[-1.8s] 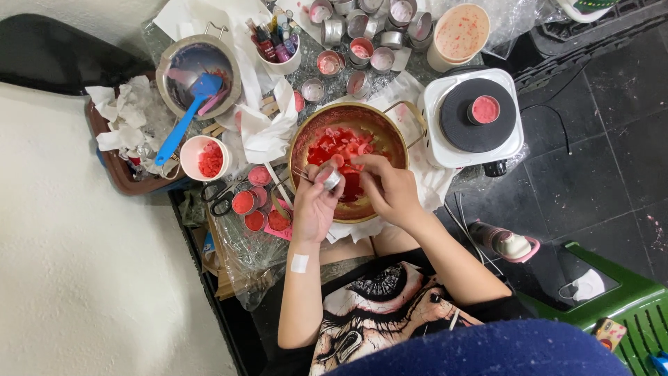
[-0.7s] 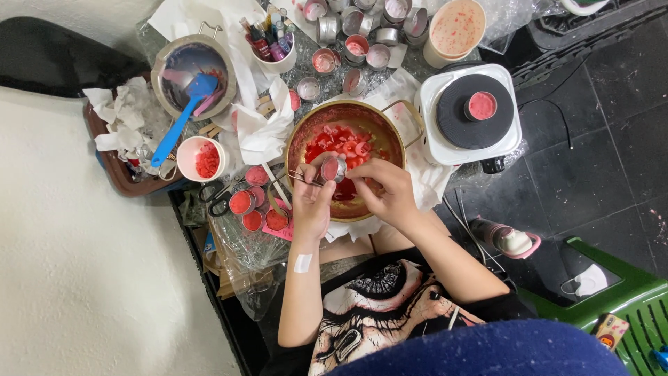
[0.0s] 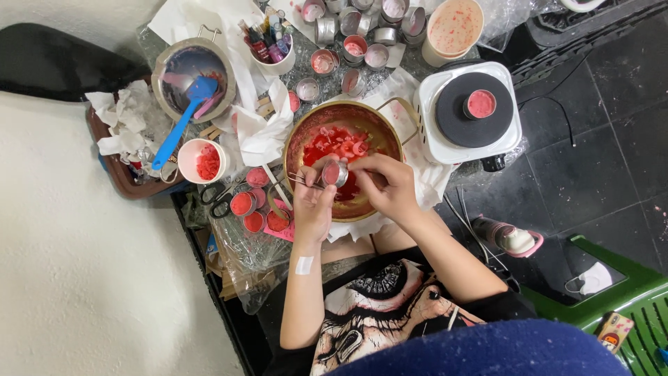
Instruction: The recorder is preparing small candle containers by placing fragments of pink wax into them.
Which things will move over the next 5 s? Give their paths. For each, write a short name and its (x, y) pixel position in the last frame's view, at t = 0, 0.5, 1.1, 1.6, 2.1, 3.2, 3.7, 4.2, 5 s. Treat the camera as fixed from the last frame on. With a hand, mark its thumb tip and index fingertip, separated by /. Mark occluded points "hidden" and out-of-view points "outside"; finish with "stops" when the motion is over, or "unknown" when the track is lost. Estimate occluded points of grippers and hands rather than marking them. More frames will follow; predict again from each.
small metal tealight tin with pink wax: (334, 173) (332, 170) (338, 179) (315, 171) (305, 177) (309, 177) (312, 175) (329, 174) (316, 166)
thin metal tweezers: (304, 182) (303, 181) (308, 187) (302, 188) (294, 186) (287, 182) (288, 180) (305, 178) (292, 186)
left hand: (334, 186)/(314, 181) (334, 183)/(311, 181) (341, 193)/(316, 187) (309, 182)/(300, 165) (289, 183)/(304, 162) (294, 180)/(303, 165) (298, 181)/(306, 161) (315, 174)/(320, 165) (324, 179)/(299, 182)
right hand: (360, 172)/(354, 166) (356, 181)/(351, 176) (355, 172)/(351, 165) (357, 172)/(336, 154) (339, 177)/(345, 173) (334, 182)/(354, 187) (340, 183)/(353, 180) (351, 173)/(350, 166) (361, 174)/(337, 153)

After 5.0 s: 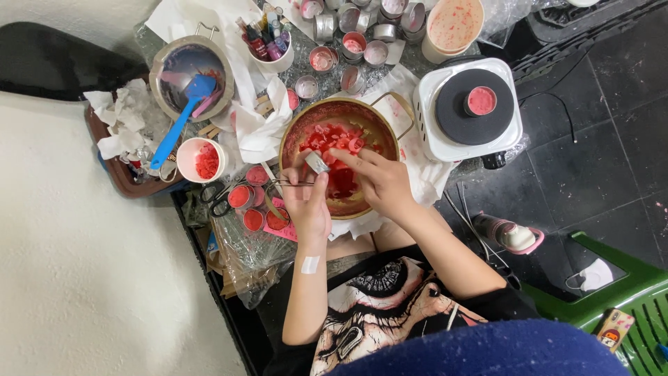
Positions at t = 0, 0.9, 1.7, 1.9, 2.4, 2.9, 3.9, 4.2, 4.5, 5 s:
small metal tealight tin with pink wax: (316, 163) (330, 164) (341, 161) (335, 160) (346, 151) (362, 157) (350, 181) (362, 184) (364, 180) (363, 177)
white paper tissue: (261, 125) (261, 125) (261, 125) (261, 125) (275, 119) (323, 154) (329, 178) (357, 173) (357, 170) (363, 192)
left hand: (324, 177)/(300, 179) (336, 178)/(311, 182) (344, 174)/(321, 183) (331, 170)/(314, 180) (279, 141)/(254, 118) (319, 175)/(305, 162) (330, 191)/(318, 185) (356, 200)/(325, 202) (357, 196)/(335, 208) (346, 201)/(327, 224)
right hand: (362, 171)/(337, 150) (347, 170)/(346, 163) (344, 177)/(341, 145) (340, 170)/(341, 151) (350, 166)/(341, 123) (360, 177)/(368, 121) (354, 201)/(357, 164) (358, 199)/(354, 167) (354, 191)/(345, 163) (356, 207)/(351, 173)

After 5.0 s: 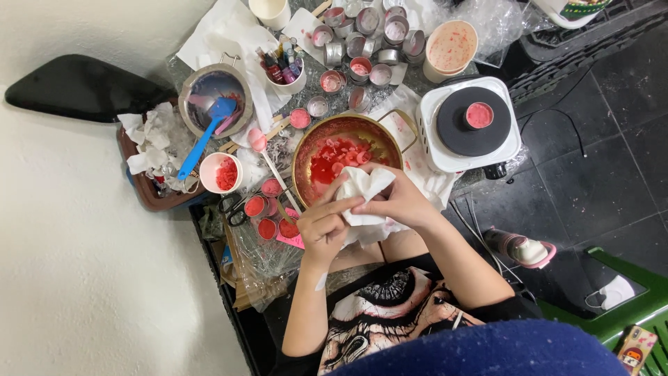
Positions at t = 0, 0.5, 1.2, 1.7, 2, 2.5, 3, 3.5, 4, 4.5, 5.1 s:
small metal tealight tin with pink wax: (364, 183) (364, 180) (351, 201) (333, 192) (342, 194) (348, 192) (438, 154) (483, 136) stops
white paper tissue: (361, 194) (345, 190) (340, 201) (318, 191) (326, 187) (333, 190) (311, 186) (297, 184) (269, 127) (272, 137) (272, 137)
pink-handled needle tool: hidden hidden (369, 172) (368, 178) hidden hidden hidden hidden hidden (401, 158) (385, 166)
left hand: (348, 205)/(329, 225) (344, 203)/(322, 210) (339, 205)/(333, 203) (323, 203)/(322, 182) (328, 204)/(321, 183) (340, 199)/(324, 195) (309, 197)/(299, 194) (297, 196)/(287, 201) (272, 140)/(258, 132) (298, 168)/(301, 172) (256, 226)/(254, 214)
right hand: (357, 210)/(353, 179) (356, 198)/(354, 174) (356, 190)/(363, 182) (363, 188)/(368, 176) (346, 211)/(347, 178) (344, 215)/(342, 175) (428, 171)/(442, 132) (473, 148)/(511, 129) (405, 159)/(397, 149) (382, 157)/(367, 147) (371, 178)/(369, 170)

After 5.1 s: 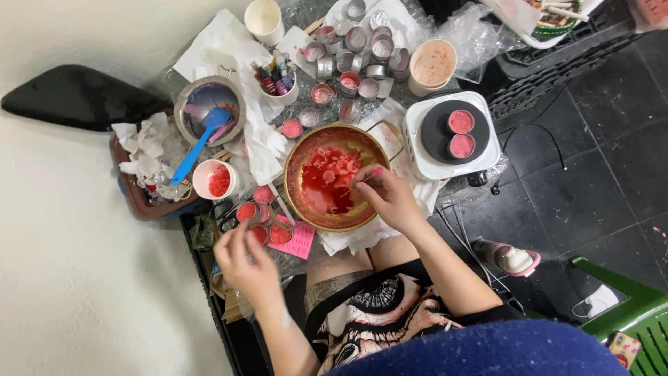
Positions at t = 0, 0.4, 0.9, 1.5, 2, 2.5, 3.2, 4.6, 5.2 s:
pink-handled needle tool: (374, 174) (359, 186) (364, 182) (407, 170) (524, 148) (522, 152) (522, 154) stops
left hand: (249, 232)/(247, 220) (240, 229)/(234, 226) (242, 241)/(234, 236) (346, 219)/(340, 216) stops
right hand: (360, 186)/(358, 178) (351, 198)/(351, 192) (352, 197)/(354, 186) (397, 177)/(399, 166) (528, 145)/(529, 139) (522, 148)/(521, 143) (514, 147)/(522, 143) (512, 149)/(517, 145) (514, 150)/(517, 144)

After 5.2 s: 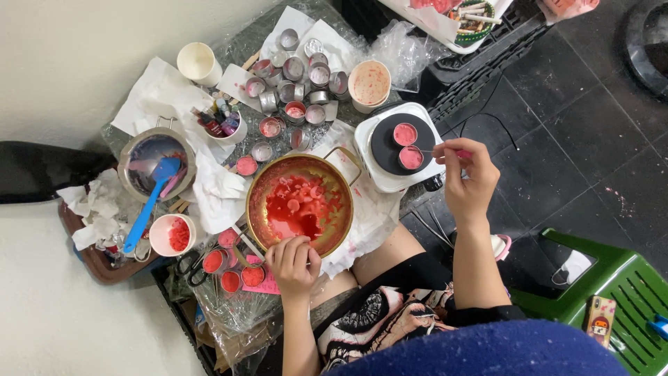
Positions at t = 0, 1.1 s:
pink-handled needle tool: (455, 154) (442, 145)
right hand: (449, 148)/(450, 142) (442, 134)/(435, 129)

